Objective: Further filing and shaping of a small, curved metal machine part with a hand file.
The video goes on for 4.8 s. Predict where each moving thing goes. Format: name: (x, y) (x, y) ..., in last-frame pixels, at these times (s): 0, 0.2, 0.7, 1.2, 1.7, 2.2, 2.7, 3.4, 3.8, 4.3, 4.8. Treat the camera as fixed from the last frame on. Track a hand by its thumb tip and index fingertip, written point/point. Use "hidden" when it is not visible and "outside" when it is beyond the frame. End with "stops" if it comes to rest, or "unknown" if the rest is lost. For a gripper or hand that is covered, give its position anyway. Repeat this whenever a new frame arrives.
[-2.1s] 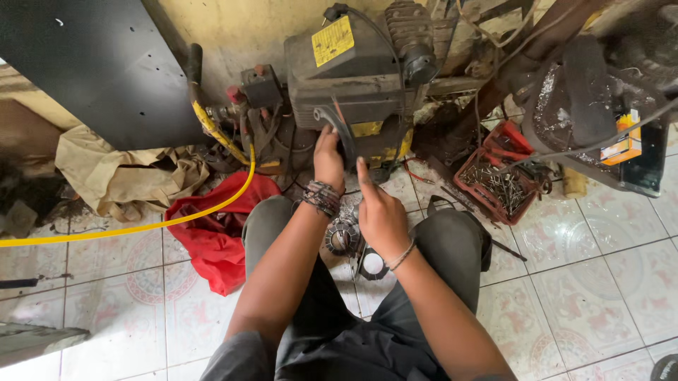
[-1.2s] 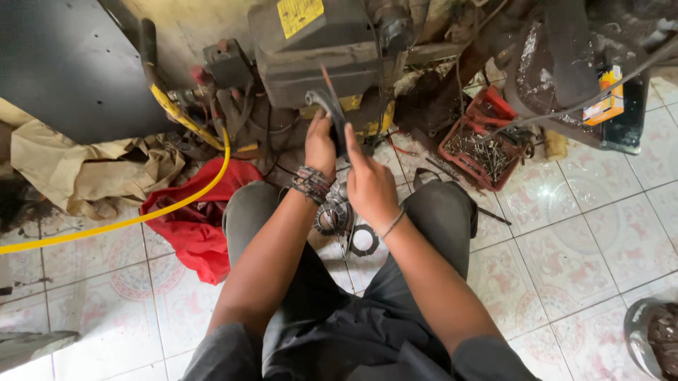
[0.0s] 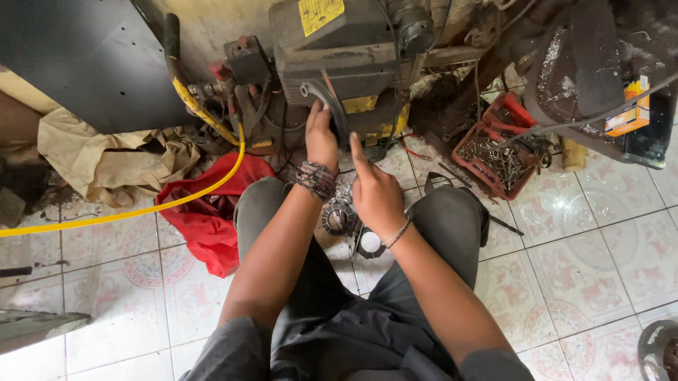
curved grey metal brake shoe: (334, 106) (349, 109) (353, 107) (347, 106) (340, 102) (330, 99) (331, 102) (349, 109) (349, 110) (353, 113) (355, 113)
thin flat file blade with orange patch: (339, 104) (352, 72) (353, 73) (346, 84) (341, 96) (334, 100) (333, 100) (349, 76) (347, 75) (352, 77) (355, 78)
left hand: (325, 114)/(329, 101) (352, 119)/(360, 109) (359, 119)/(362, 103) (351, 115)/(350, 100) (342, 114)/(345, 104) (328, 108)/(328, 93) (331, 107)/(331, 94) (352, 114)/(347, 102) (353, 117)/(353, 105) (356, 117)/(351, 108) (360, 124)/(362, 118)
right hand: (363, 176)/(351, 137) (369, 154)/(360, 111) (372, 155)/(364, 114) (369, 161)/(357, 123) (368, 170)/(357, 133) (363, 173)/(350, 136) (359, 173)/(347, 133) (369, 155)/(359, 112) (363, 152)/(356, 109) (369, 152)/(361, 112) (369, 154)/(360, 111)

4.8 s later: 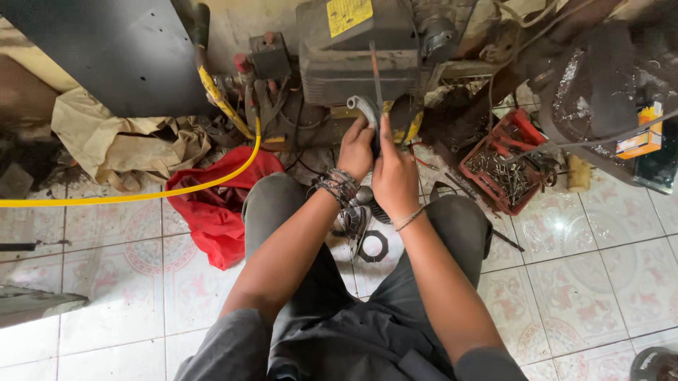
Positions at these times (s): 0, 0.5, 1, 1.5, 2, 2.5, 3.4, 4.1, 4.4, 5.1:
curved grey metal brake shoe: (371, 116) (365, 114) (359, 116) (355, 112) (357, 111) (359, 112) (355, 108) (343, 111) (357, 114) (336, 107)
thin flat file blade with orange patch: (378, 81) (373, 91) (367, 102) (363, 102) (366, 103) (364, 89) (360, 91) (347, 104) (356, 80) (340, 105)
left hand: (375, 127)/(377, 122) (371, 122)/(372, 115) (359, 121)/(360, 116) (356, 115)/(353, 109) (356, 118)/(357, 112) (360, 115)/(362, 106) (355, 114)/(358, 106) (334, 109)/(343, 101) (357, 120)/(362, 112) (333, 102)/(349, 99)
right hand: (384, 157)/(381, 115) (387, 163)/(381, 122) (382, 171)/(376, 132) (378, 178)/(372, 135) (379, 175)/(374, 131) (377, 162)/(373, 121) (374, 166)/(368, 124) (369, 173)/(361, 135) (372, 157)/(367, 115) (366, 173)/(357, 138)

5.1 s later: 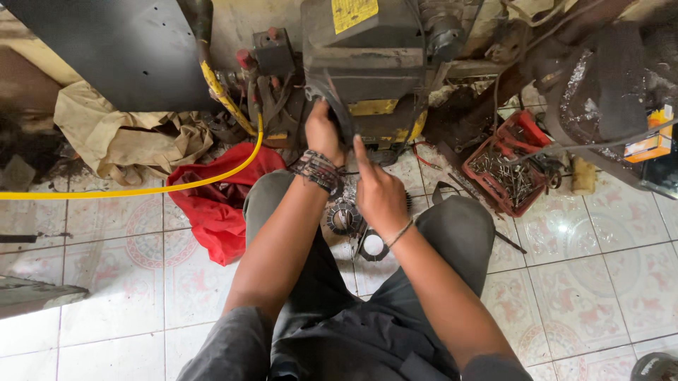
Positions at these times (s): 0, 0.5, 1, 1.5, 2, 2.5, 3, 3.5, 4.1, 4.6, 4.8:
curved grey metal brake shoe: (338, 106) (343, 106) (327, 106) (325, 102) (324, 97) (335, 102) (335, 102) (342, 98) (365, 106) (354, 104) (371, 111)
thin flat file blade with orange patch: (341, 105) (346, 98) (336, 112) (338, 115) (395, 102) (355, 108) (344, 115) (346, 100) (367, 77) (358, 103) (374, 72)
left hand: (335, 101)/(351, 99) (344, 102)/(360, 98) (330, 115)/(329, 104) (311, 102)/(324, 99) (316, 91)/(325, 93) (327, 88)/(339, 93) (325, 87)/(331, 88) (333, 101)/(342, 88) (361, 120)/(366, 106) (350, 114)/(352, 98) (371, 120)/(369, 110)
right hand: (366, 174)/(358, 138) (369, 167)/(360, 130) (366, 178)/(352, 144) (368, 180)/(354, 145) (400, 173)/(403, 143) (381, 178)/(370, 148) (374, 183)/(360, 152) (373, 170)/(362, 133) (383, 159)/(377, 115) (379, 177)/(372, 139) (384, 153)/(380, 110)

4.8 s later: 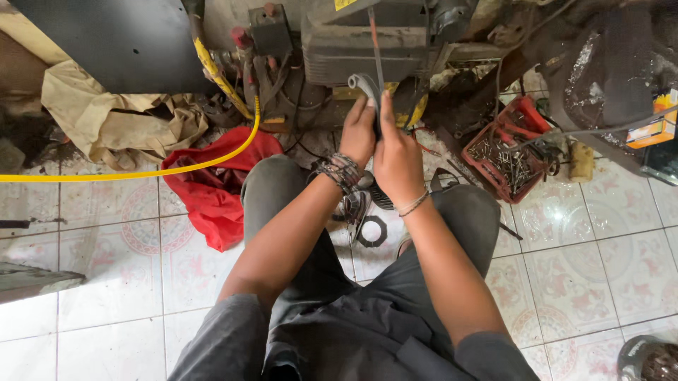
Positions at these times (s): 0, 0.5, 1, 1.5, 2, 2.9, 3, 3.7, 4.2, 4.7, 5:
curved grey metal brake shoe: (372, 95) (374, 101) (364, 100) (348, 97) (343, 94) (349, 94) (357, 97) stops
thin flat file blade with orange patch: (377, 53) (380, 67) (372, 76) (356, 94) (353, 94) (357, 87) (364, 73) (358, 87) (362, 83) stops
left hand: (372, 105)/(369, 94) (381, 104)/(378, 94) (369, 103)/(372, 94) (343, 94)/(345, 82) (334, 99)/(340, 85) (338, 98)/(341, 82) (361, 112)/(364, 98) (341, 104)/(346, 90) (348, 97)/(349, 88) (344, 94)/(349, 85) (348, 84)/(339, 81)
right hand: (386, 139)/(383, 94) (392, 146)/(388, 102) (387, 152)/(382, 112) (378, 171)/(369, 130) (373, 170)/(366, 129) (376, 164)/(370, 120) (376, 150)/(374, 107) (376, 167)/(372, 122) (379, 158)/(374, 117) stops

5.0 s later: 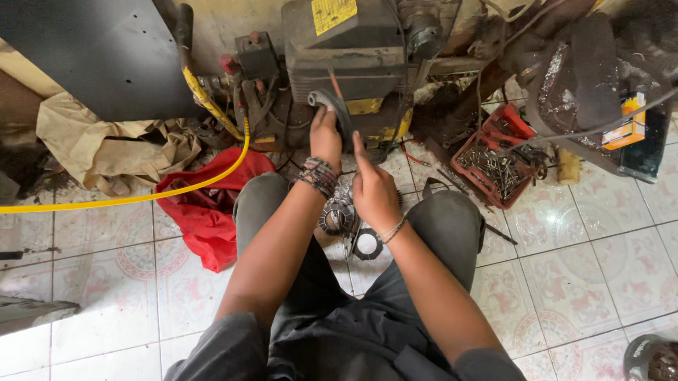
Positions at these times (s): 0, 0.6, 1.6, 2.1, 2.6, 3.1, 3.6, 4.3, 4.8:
curved grey metal brake shoe: (339, 111) (332, 109) (352, 116) (353, 118) (341, 113) (329, 112) (321, 112) (328, 109) (334, 108)
thin flat file blade with orange patch: (341, 99) (337, 103) (355, 78) (355, 81) (345, 93) (332, 112) (327, 120) (344, 107) (338, 106)
left hand: (331, 104)/(323, 101) (322, 107)/(326, 98) (351, 122)/(348, 115) (359, 118)/(350, 113) (342, 123)/(344, 109) (321, 107)/(321, 102) (307, 113)/(318, 99) (319, 95)/(333, 101) (325, 99)/(337, 94)
right hand: (364, 173)/(356, 134) (362, 174)/(352, 137) (369, 151)/(364, 110) (370, 155)/(364, 114) (364, 165)/(357, 126) (359, 181)/(349, 144) (357, 189)/(344, 151) (369, 178)/(360, 147) (366, 178)/(353, 142)

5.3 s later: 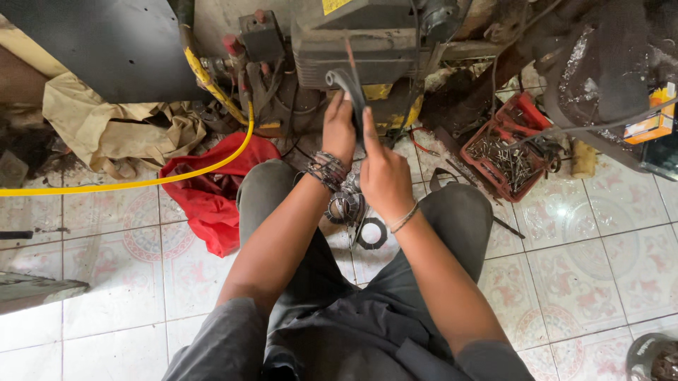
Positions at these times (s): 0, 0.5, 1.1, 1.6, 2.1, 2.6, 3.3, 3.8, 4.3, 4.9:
curved grey metal brake shoe: (353, 93) (348, 92) (366, 95) (373, 102) (368, 107) (369, 102) (371, 98) (365, 103) (358, 97) (353, 93)
thin flat file blade with orange patch: (355, 73) (351, 89) (368, 62) (377, 61) (373, 74) (372, 73) (369, 73) (363, 67) (360, 74) (357, 81)
left hand: (356, 102)/(361, 89) (344, 101)/(345, 89) (368, 100)/(372, 94) (374, 111)/(370, 104) (370, 109)/(369, 102) (372, 110)/(374, 104) (374, 104)/(371, 99) (370, 107)/(370, 98) (364, 95)/(359, 89) (355, 100)/(354, 88)
right hand: (373, 152)/(368, 110) (374, 168)/(365, 127) (383, 140)/(378, 99) (389, 135)/(385, 91) (386, 149)/(380, 104) (385, 148)/(377, 104) (382, 147)/(378, 106) (379, 141)/(373, 99) (379, 149)/(373, 107) (377, 157)/(369, 113)

